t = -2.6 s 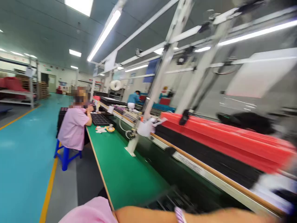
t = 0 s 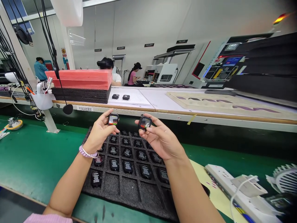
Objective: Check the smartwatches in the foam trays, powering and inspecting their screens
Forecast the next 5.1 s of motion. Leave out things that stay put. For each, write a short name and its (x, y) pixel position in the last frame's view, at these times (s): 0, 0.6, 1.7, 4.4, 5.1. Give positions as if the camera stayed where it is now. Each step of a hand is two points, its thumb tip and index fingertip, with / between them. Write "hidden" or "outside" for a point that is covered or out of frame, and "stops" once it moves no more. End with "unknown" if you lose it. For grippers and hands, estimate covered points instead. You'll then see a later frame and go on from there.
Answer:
black smartwatch: (113, 120) (115, 120) (120, 126) (110, 128) (112, 185)
black smartwatch: (145, 123) (148, 124) (143, 127) hidden (131, 185)
left hand: (117, 127)/(114, 109) (121, 125)/(116, 113) (124, 128)/(122, 119) (116, 128)/(110, 119) (112, 193)/(116, 177)
right hand: (144, 127)/(145, 115) (145, 128)/(145, 115) (142, 129)/(140, 120) unknown

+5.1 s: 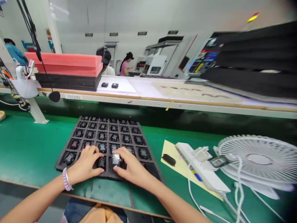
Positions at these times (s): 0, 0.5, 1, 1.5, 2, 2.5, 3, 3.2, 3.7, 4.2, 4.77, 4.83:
dark smartwatch with purple tint: (151, 170) (153, 167) (154, 165) (120, 116) (120, 119) (120, 125) (110, 154) (107, 150) (108, 149) stops
right hand: (116, 167)/(111, 153) (147, 163)/(153, 162) (149, 169)/(145, 157) (124, 118)/(121, 111) (120, 128)/(111, 121) (115, 134)/(104, 127) (161, 151)/(161, 145) (168, 159)/(171, 157) (165, 157)/(170, 155) (167, 159)/(170, 157) (193, 157)/(188, 162) (192, 158)/(187, 161)

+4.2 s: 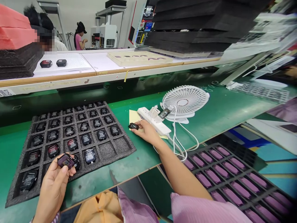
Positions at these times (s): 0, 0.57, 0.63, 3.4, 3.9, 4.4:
black smartwatch: (134, 126) (130, 129) (130, 129) (136, 134) stops
right hand: (132, 129)/(134, 126) (148, 120)/(145, 126) (147, 121)/(145, 125) (142, 133)/(141, 135) stops

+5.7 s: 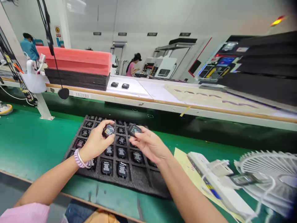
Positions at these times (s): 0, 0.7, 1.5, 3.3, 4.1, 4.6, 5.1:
dark smartwatch with purple tint: (109, 131) (108, 115) (109, 115) (111, 117) (110, 118) (113, 116) (116, 116)
black smartwatch: (135, 131) (122, 117) (125, 119) hidden hidden hidden (129, 118)
left hand: (113, 135)/(114, 124) (112, 118)/(113, 106) (113, 119)/(114, 106) (115, 125)/(115, 108) (112, 111)/(110, 117) (115, 115)/(116, 107) (118, 120)/(119, 110)
right hand: (133, 133)/(134, 129) (126, 117)/(122, 110) (128, 121)/(125, 112) unknown

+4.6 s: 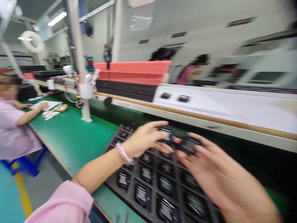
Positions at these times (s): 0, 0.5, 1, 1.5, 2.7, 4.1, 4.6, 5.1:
dark smartwatch with purple tint: (166, 134) (173, 137) (175, 139) (179, 139) (179, 140) hidden hidden (186, 144)
black smartwatch: hidden (199, 145) (201, 146) (204, 146) (205, 147) hidden hidden hidden
left hand: (172, 135)/(173, 125) (177, 143)/(179, 129) (181, 142)/(180, 132) (182, 146)/(185, 132) (184, 144)/(184, 133) unknown

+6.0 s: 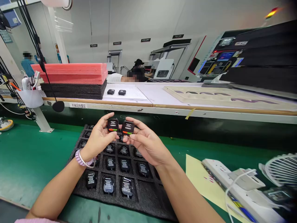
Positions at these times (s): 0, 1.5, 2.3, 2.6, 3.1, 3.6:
dark smartwatch with purple tint: (113, 125) (114, 126) (117, 128) (118, 129) (118, 130) (120, 109)
black smartwatch: (128, 128) (130, 128) (132, 128) (133, 129) (132, 129) (136, 109)
left hand: (118, 133)/(114, 114) (118, 135)/(116, 119) (117, 132)/(119, 118) (119, 131)/(121, 119) (116, 133)/(121, 119) (118, 116)/(122, 98)
right hand: (128, 135)/(126, 119) (128, 135)/(127, 120) (129, 132)/(128, 120) (128, 131)/(129, 122) (129, 134)/(128, 121) (142, 102)/(133, 100)

